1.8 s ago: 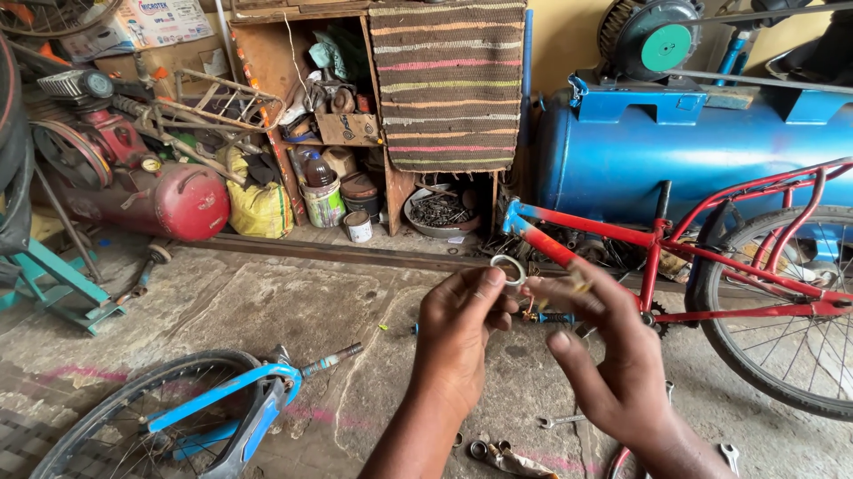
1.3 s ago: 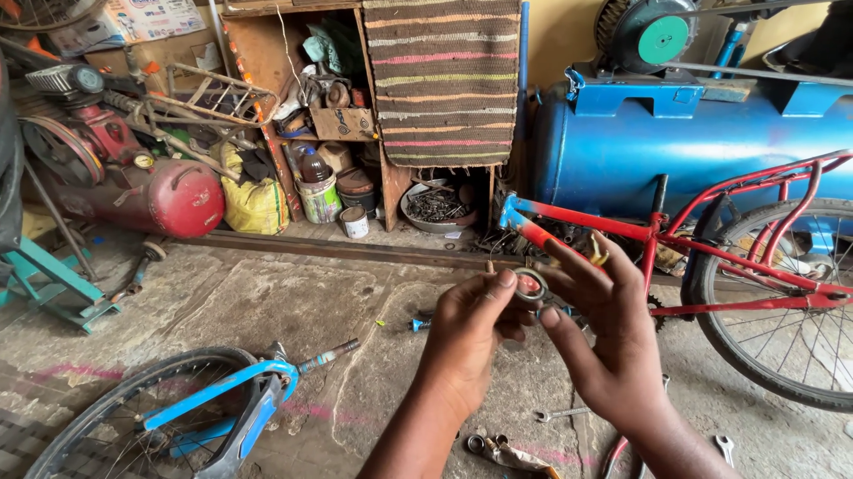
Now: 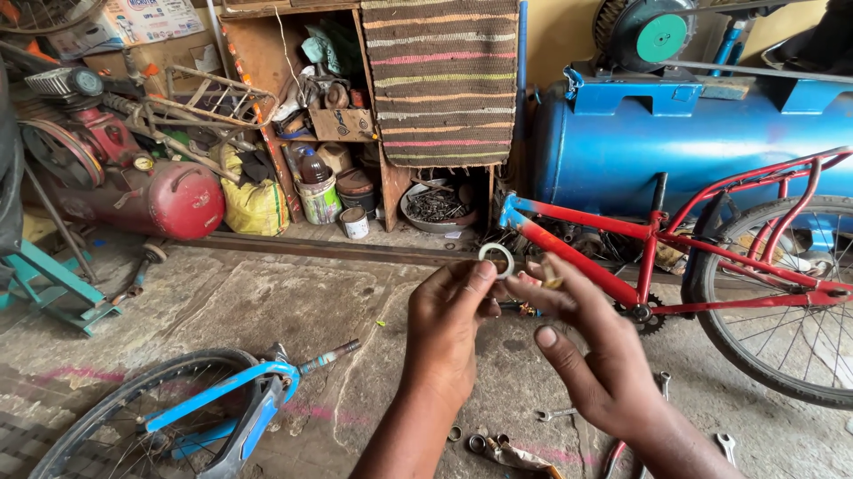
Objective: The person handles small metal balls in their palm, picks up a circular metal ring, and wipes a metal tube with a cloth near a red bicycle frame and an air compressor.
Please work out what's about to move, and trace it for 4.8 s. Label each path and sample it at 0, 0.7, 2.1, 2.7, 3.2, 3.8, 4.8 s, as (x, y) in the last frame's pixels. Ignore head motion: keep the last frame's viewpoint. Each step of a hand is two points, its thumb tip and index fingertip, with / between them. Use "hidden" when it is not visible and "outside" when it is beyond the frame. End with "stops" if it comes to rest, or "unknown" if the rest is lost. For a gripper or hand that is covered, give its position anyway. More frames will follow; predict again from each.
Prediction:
silver metal ring: (496, 261) (531, 297) (518, 280) (511, 273) (499, 263) (507, 271) (520, 287)
left hand: (493, 268)/(495, 272) (528, 293)/(533, 299) (496, 269)/(519, 287) (492, 269)/(508, 276) (481, 263)/(495, 272) (490, 268)/(509, 281) (499, 277)/(518, 296)
right hand: (537, 334)/(552, 252) (534, 326)/(584, 235) (575, 322)/(564, 241) (557, 341)/(563, 243) (548, 348)/(539, 262) (601, 310)/(594, 230) (535, 326)/(571, 239)

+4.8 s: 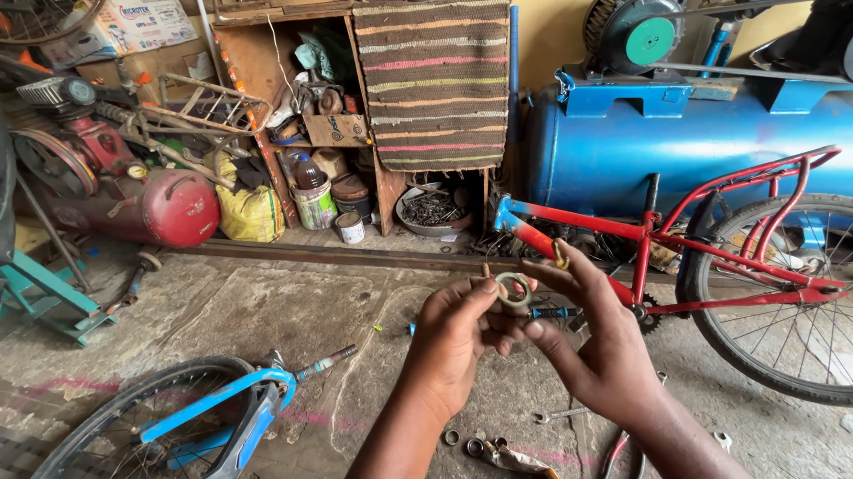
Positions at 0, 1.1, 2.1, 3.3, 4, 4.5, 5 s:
silver metal ring: (513, 290) (514, 320) (457, 411) hidden (459, 464) stops
metal bearing cup ring: (475, 446) (475, 446) (475, 446) (491, 365) (519, 297) (505, 299) (495, 294)
left hand: (492, 281)/(511, 299) (526, 321)/(500, 303) (453, 427)/(452, 421) (491, 380)/(489, 353) (505, 297)/(523, 302) (468, 271)/(505, 299) (458, 268)/(495, 294)
right hand: (529, 329)/(563, 242) (520, 340)/(531, 280) (503, 404)/(511, 368) (504, 355)/(524, 325) (560, 291)/(570, 230) (534, 374)/(542, 248) (514, 372)/(516, 263)

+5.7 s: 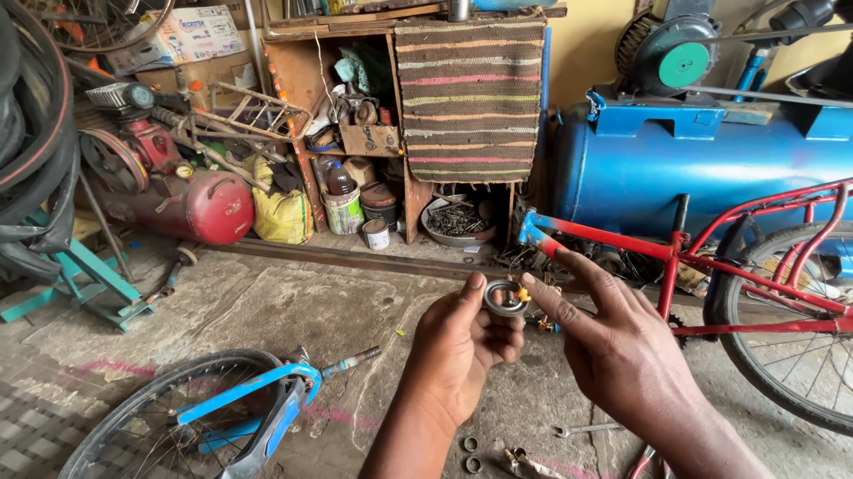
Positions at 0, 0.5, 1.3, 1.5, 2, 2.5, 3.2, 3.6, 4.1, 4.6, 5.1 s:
metal bearing cup ring: (505, 297) (512, 304) (526, 313) (518, 308) (537, 322) (537, 336) (524, 313) (517, 310) (532, 320) (530, 318) (518, 290)
left hand: (474, 274)/(500, 304) (480, 278)/(512, 307) (494, 285)/(518, 316) (487, 280)/(516, 311) (512, 291)/(531, 326) (525, 302)/(536, 338) (493, 283)/(522, 315) (486, 278)/(519, 313) (501, 282)/(540, 323) (498, 282)/(526, 319) (490, 281)/(515, 294)
right hand: (578, 337)/(528, 283) (602, 316)/(571, 249) (590, 314)/(586, 252) (584, 319)/(580, 256) (575, 325)/(555, 314) (589, 331)/(565, 304) (628, 295)/(544, 274) (641, 287)/(541, 281) (628, 303)/(534, 277) (620, 328)/(534, 291) (630, 333)/(545, 274)

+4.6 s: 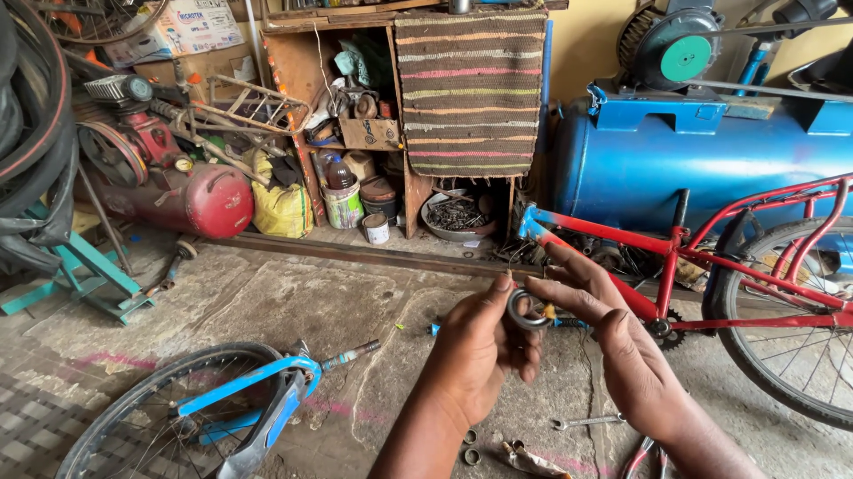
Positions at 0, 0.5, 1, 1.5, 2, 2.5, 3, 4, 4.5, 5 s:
metal bearing cup ring: (529, 309) (518, 281) (512, 276) (518, 272) (539, 295) (513, 281) (523, 282) (521, 281) (536, 294) (513, 273)
left hand: (497, 273)/(525, 311) (489, 272)/(515, 286) (490, 271)/(512, 286) (504, 277)/(518, 285) (515, 283)/(537, 301) (487, 272)/(513, 287) (498, 277)/(519, 291) (498, 277)/(517, 287) (501, 278)/(531, 299) (494, 275)/(511, 282)
right hand: (620, 318)/(534, 282) (630, 322)/(545, 265) (565, 326)/(549, 260) (585, 339)/(533, 281) (552, 331)/(574, 248) (567, 317)/(548, 255) (572, 339)/(539, 269) (532, 340)/(536, 253) (546, 340)/(540, 261) (544, 349)/(533, 269)

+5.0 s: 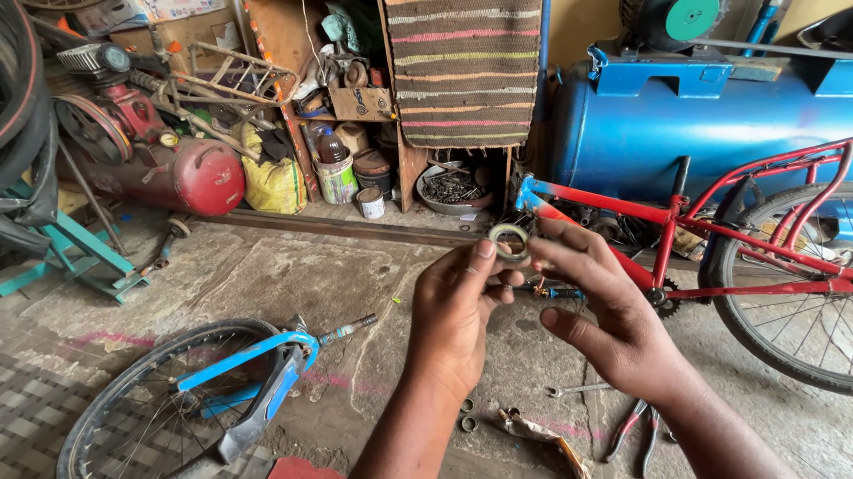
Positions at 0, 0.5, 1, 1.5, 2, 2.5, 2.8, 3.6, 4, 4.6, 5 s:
metal bearing cup ring: (508, 242) (503, 242) (507, 237) (518, 260) (529, 276) (519, 248) (522, 243) (506, 252) (523, 258) (547, 260) (529, 261)
left hand: (488, 245)/(505, 252) (488, 244)/(501, 250) (489, 245)/(504, 249) (485, 248)/(521, 260) (494, 249)/(527, 279) (493, 248)/(513, 251) (516, 255)/(523, 257) (480, 245)/(506, 252) (497, 251)/(520, 263) (540, 267)/(546, 273) (510, 256)/(528, 265)
right hand: (540, 320)/(528, 237) (544, 303)/(541, 214) (525, 332)/(517, 243) (533, 321)/(534, 229) (547, 316)/(534, 238) (540, 325)/(524, 241) (542, 305)/(553, 221) (552, 307)/(535, 230) (535, 317)/(530, 234) (539, 298)/(569, 212) (544, 310)/(556, 212)

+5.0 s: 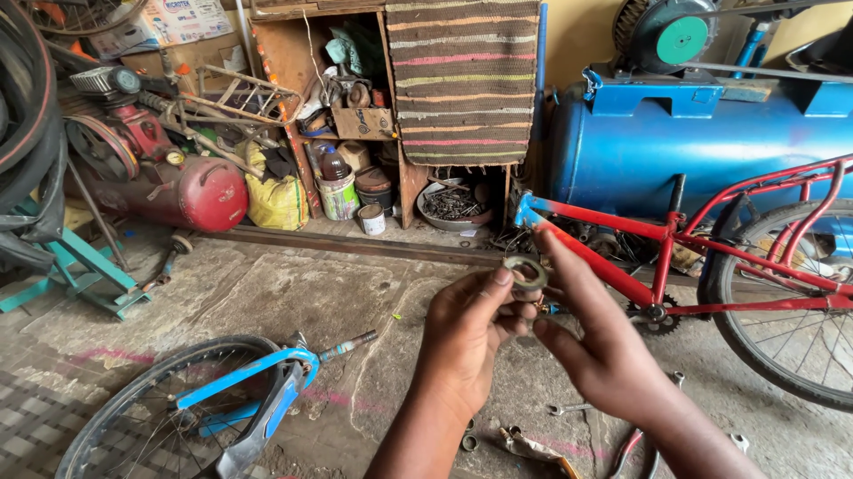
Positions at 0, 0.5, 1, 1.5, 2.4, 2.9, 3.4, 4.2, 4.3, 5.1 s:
metal bearing cup ring: (524, 277) (513, 269) (492, 258) (533, 286) (515, 269) (505, 264) (463, 278) hidden hidden (412, 435)
left hand: (505, 272)/(522, 281) (494, 267)/(509, 273) (486, 265)/(495, 267) (516, 274)/(531, 294) (490, 264)/(519, 271) (485, 263)/(504, 270) (436, 267)/(438, 286) (438, 327)/(427, 329) (440, 328)/(429, 330) (396, 309)/(388, 312)
right hand: (539, 325)/(548, 230) (534, 318)/(535, 234) (522, 335)/(508, 265) (545, 319)/(565, 232) (552, 316)/(547, 231) (530, 326)/(516, 270) (463, 293)/(469, 228) (441, 446)/(441, 419) (446, 425)/(443, 409) (454, 316)/(461, 278)

